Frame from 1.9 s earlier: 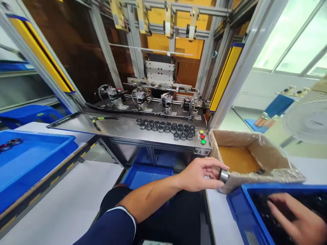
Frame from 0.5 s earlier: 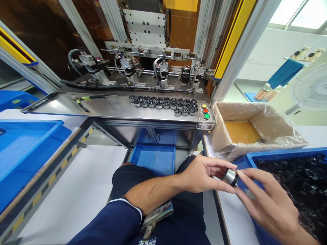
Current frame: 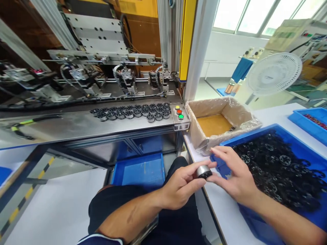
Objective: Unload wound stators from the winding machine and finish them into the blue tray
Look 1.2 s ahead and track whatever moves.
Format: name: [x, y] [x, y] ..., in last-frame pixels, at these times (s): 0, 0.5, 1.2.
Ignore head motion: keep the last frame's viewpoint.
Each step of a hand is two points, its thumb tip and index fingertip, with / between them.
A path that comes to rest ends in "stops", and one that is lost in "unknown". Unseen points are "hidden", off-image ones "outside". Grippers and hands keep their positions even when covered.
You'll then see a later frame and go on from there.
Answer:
silver stator core: [203, 171] [201, 160] [201, 167]
black plastic end cap: [206, 175] [201, 163] [196, 166]
left hand: [206, 184]/[213, 160] [207, 166]/[208, 155] [207, 182]/[212, 159]
right hand: [206, 175]/[207, 155] [239, 146]/[241, 147] [220, 169]/[216, 165]

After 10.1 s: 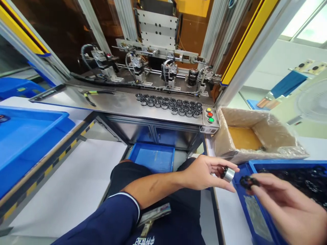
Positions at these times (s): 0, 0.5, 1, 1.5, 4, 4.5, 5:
silver stator core: [229, 175] [235, 185] [233, 183] [233, 184] hidden hidden hidden
black plastic end cap: [224, 172] [229, 182] [228, 180] [227, 181] hidden hidden hidden
black plastic end cap: [247, 182] [241, 189] [239, 187] [239, 187] hidden hidden hidden
left hand: [239, 203]/[240, 171] [244, 217]/[244, 178] stops
right hand: [255, 186]/[254, 178] [244, 193]/[242, 181] [240, 192]/[242, 180] [241, 191]/[242, 181] unknown

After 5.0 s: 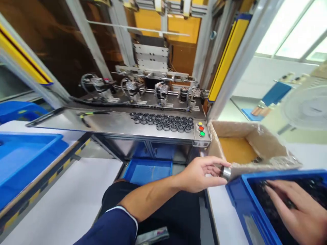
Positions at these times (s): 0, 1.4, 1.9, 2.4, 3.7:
silver stator core: [226, 173] [219, 195] [228, 187] [236, 180] [231, 200]
black plastic end cap: hidden [225, 201] [231, 191] [235, 184] [225, 197]
left hand: [229, 186]/[231, 166] [229, 214]/[230, 188] unknown

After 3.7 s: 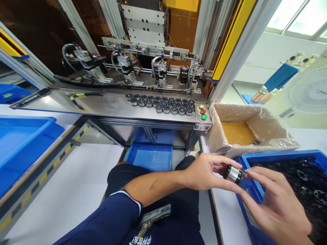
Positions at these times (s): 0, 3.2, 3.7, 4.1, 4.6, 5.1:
silver stator core: hidden hidden [255, 120] [208, 158] [220, 179] [219, 176]

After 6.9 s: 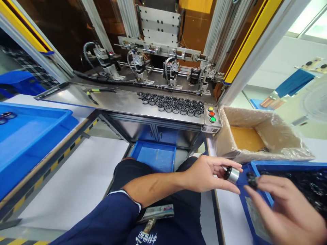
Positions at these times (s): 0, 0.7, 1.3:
silver stator core: [234, 175] [233, 183] [234, 184]
black plastic end cap: [228, 173] [228, 180] [229, 181]
black plastic end cap: [252, 180] [239, 186] [240, 188]
left hand: [244, 204]/[244, 169] [243, 215]/[244, 177] [243, 217]/[246, 178]
right hand: [246, 188]/[249, 189] [241, 190]/[243, 179] [242, 192]/[243, 180]

